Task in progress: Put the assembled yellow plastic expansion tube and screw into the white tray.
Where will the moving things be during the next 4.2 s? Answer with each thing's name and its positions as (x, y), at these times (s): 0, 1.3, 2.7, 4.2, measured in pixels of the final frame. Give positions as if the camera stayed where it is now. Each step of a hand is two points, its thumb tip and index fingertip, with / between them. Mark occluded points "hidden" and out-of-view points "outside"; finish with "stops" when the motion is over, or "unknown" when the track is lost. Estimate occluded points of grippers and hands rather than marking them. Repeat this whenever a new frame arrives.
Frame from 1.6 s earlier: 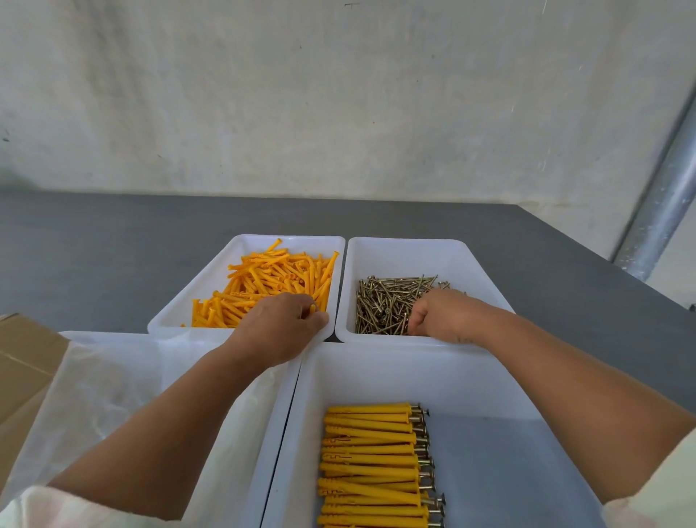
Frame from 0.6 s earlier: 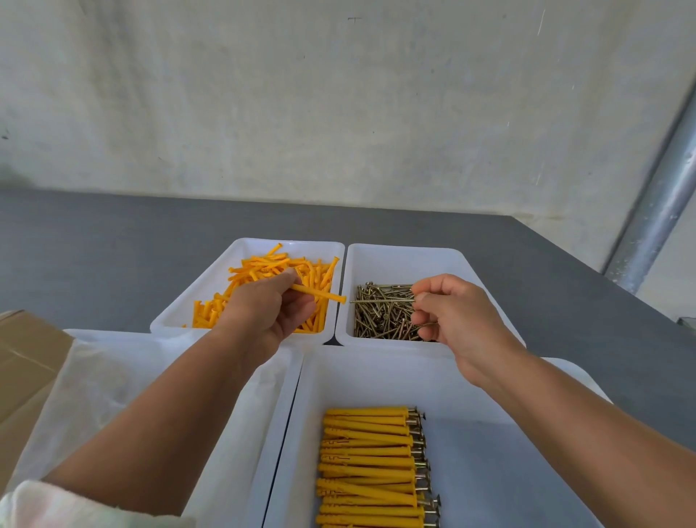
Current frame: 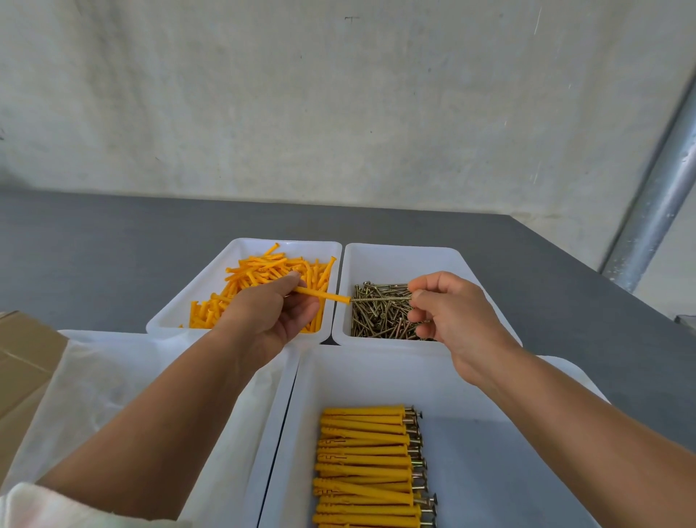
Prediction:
yellow plastic expansion tube: (318, 294) (342, 305) hidden hidden
left hand: (299, 277)/(307, 286) (328, 282)/(337, 293) (300, 309)/(282, 326) (279, 315)/(273, 325)
right hand: (416, 298)/(405, 288) (373, 313)/(369, 318) (373, 318)/(380, 333) (421, 305)/(431, 306)

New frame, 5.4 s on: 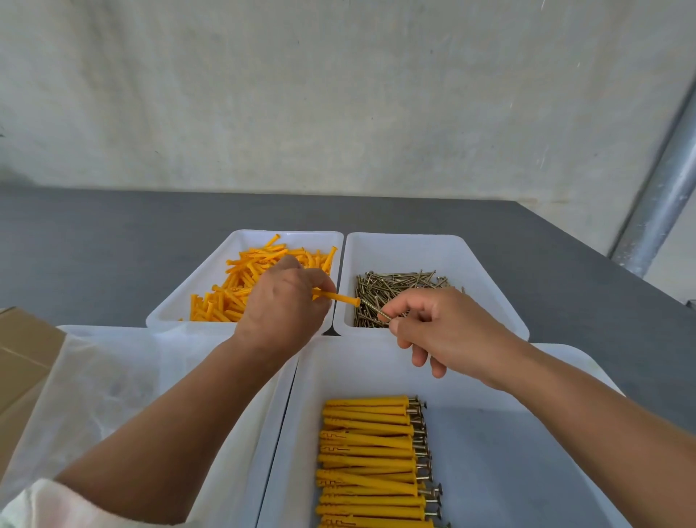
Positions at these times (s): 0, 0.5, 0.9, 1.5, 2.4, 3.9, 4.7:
yellow plastic expansion tube: (333, 296) (346, 299) (359, 307) (368, 316) hidden hidden hidden
long metal screw: (377, 310) (384, 316) (389, 324) hidden hidden hidden hidden
left hand: (326, 289)/(333, 281) (336, 290)/(346, 283) (348, 293)/(358, 287) (367, 314)/(380, 304) (278, 300)/(290, 300) (282, 306)/(274, 329) (297, 286)/(325, 281)
right hand: (391, 319)/(378, 313) (394, 324)/(380, 317) (392, 324)/(379, 317) (382, 321)/(379, 330) (389, 413)/(388, 416) (415, 309)/(434, 336) (428, 321)/(410, 332)

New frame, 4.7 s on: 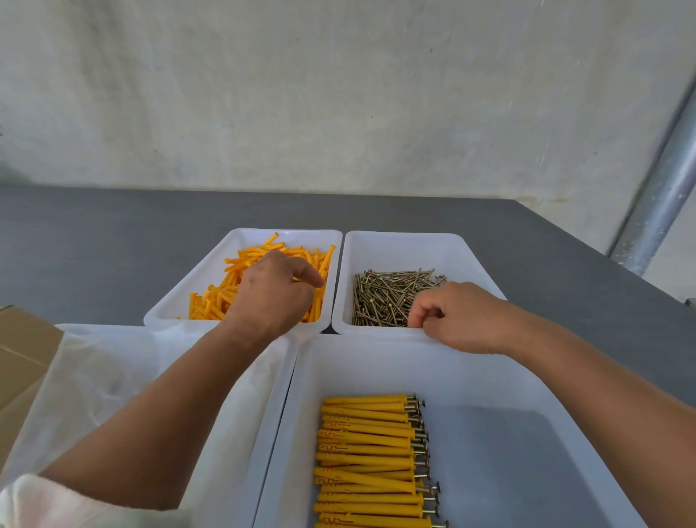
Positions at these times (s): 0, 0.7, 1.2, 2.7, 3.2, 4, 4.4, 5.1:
yellow plastic expansion tube: hidden (330, 296) (356, 312) (364, 349) (384, 316) (369, 403) hidden hidden
long metal screw: hidden (427, 311) (419, 280) (398, 293) (397, 310) hidden hidden hidden
left hand: (295, 286)/(323, 280) (344, 270)/(344, 274) (366, 280)/(372, 272) (389, 323)/(401, 315) (382, 320)/(385, 306) (330, 294)/(333, 296) (308, 298)/(312, 301) (296, 298)/(296, 307)
right hand: (427, 320)/(409, 331) (465, 309)/(430, 307) (416, 287)/(400, 227) (405, 268)/(398, 269) (403, 300)/(376, 300) (413, 386)/(411, 399) (399, 410)/(405, 413) (367, 313)/(383, 324)

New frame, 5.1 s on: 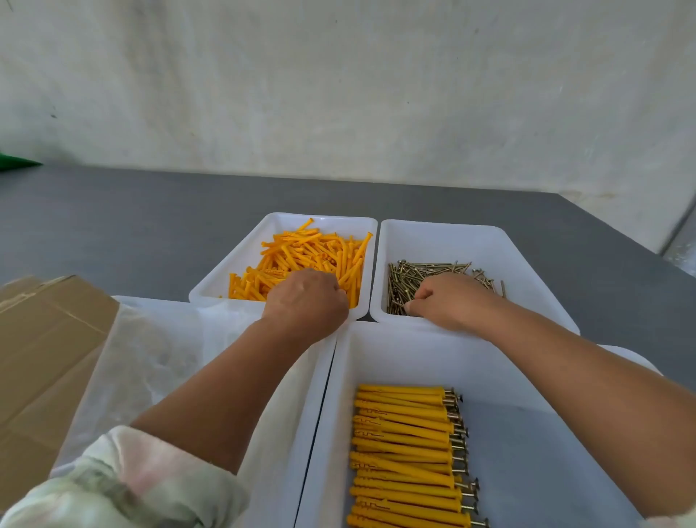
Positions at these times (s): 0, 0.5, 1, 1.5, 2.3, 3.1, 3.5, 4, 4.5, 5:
yellow plastic expansion tube: hidden hidden hidden hidden (325, 244) (413, 302) (423, 309) (416, 309) stops
long metal screw: hidden hidden hidden (413, 277) (426, 290) (462, 275) (481, 257) (498, 254) (490, 261) (475, 272)
left hand: (334, 284)/(333, 293) (342, 300)/(330, 282) (340, 300)/(331, 291) (328, 293)/(324, 294) (277, 235)/(303, 228) (382, 300)/(398, 297) (400, 315)/(412, 320) (400, 316)/(414, 322) stops
right hand: (404, 303)/(419, 315) (417, 311)/(428, 312) (432, 294)/(431, 297) (414, 295)/(404, 297) (425, 306)/(412, 299) (450, 289)/(450, 282) (463, 278)/(463, 271) (478, 263)/(511, 219) (473, 264)/(502, 228) (491, 257)/(486, 248)

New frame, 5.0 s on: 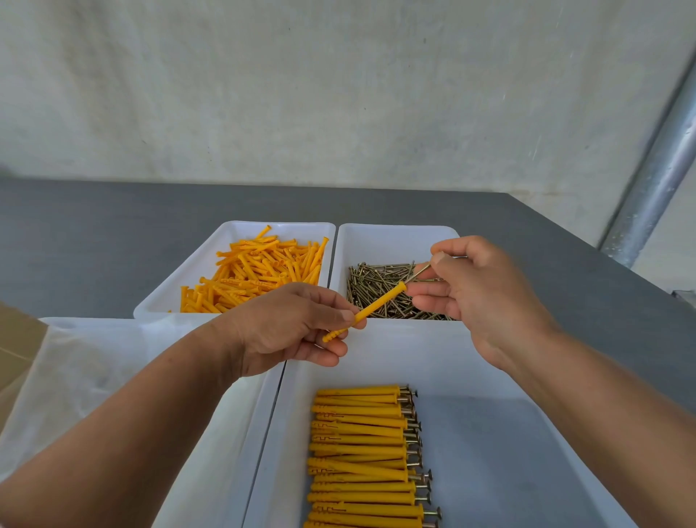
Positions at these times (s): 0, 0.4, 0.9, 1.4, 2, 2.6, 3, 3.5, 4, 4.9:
yellow plastic expansion tube: (365, 312) (365, 313) (364, 333) (358, 392) hidden hidden hidden hidden hidden hidden
long metal screw: (420, 271) (409, 285) hidden hidden hidden hidden hidden hidden hidden hidden
yellow plastic expansion tube: hidden hidden hidden hidden hidden hidden hidden hidden (270, 239) (336, 334)
long metal screw: hidden hidden hidden hidden hidden hidden hidden hidden (376, 272) (414, 267)
left hand: (351, 317)/(365, 326) (351, 317)/(365, 327) (349, 292)/(357, 312) (267, 242)/(312, 263) (286, 286)/(288, 272) (289, 292)/(289, 279) (305, 299)/(284, 298) (291, 281)/(278, 296) (272, 236)/(276, 239) (362, 290)/(376, 292)
right hand: (434, 256)/(428, 248) (412, 282)/(399, 278) (403, 334)/(404, 341) (395, 391)/(398, 398) (360, 299)/(372, 308) (370, 309)/(374, 314) (374, 307)/(377, 309) (362, 291)/(362, 294) (376, 260)/(375, 266) (420, 244)/(428, 229)

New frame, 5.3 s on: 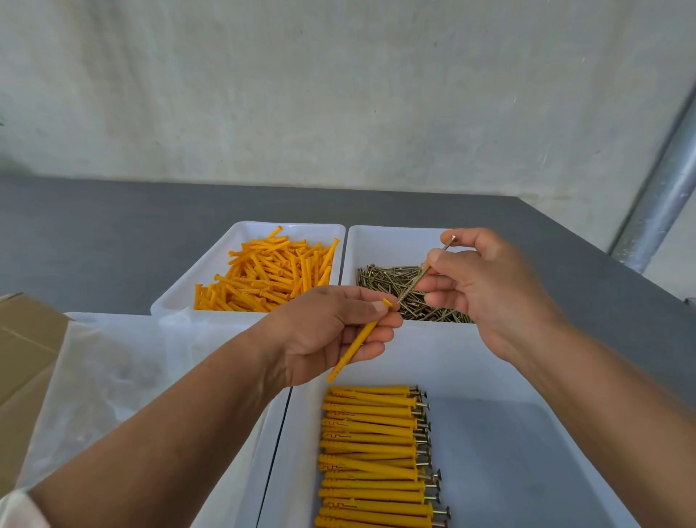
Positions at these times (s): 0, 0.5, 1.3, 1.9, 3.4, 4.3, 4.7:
yellow plastic expansion tube: (359, 341) (362, 344) (358, 343) (353, 355) (391, 387) (395, 391) (394, 403)
long metal screw: (425, 270) (410, 284) (396, 302) (401, 324) hidden (415, 392) (415, 402)
left hand: (385, 310)/(400, 309) (389, 313)/(403, 314) (388, 314)/(399, 317) (387, 328)/(395, 327) (376, 383)/(382, 370) (381, 405)/(374, 397) (384, 420)/(372, 405)
right hand: (428, 251)/(437, 235) (420, 253)/(418, 250) (400, 284)/(389, 290) (387, 330)/(383, 328) (419, 378)/(418, 386) (417, 390)/(400, 384) (412, 416)/(400, 399)

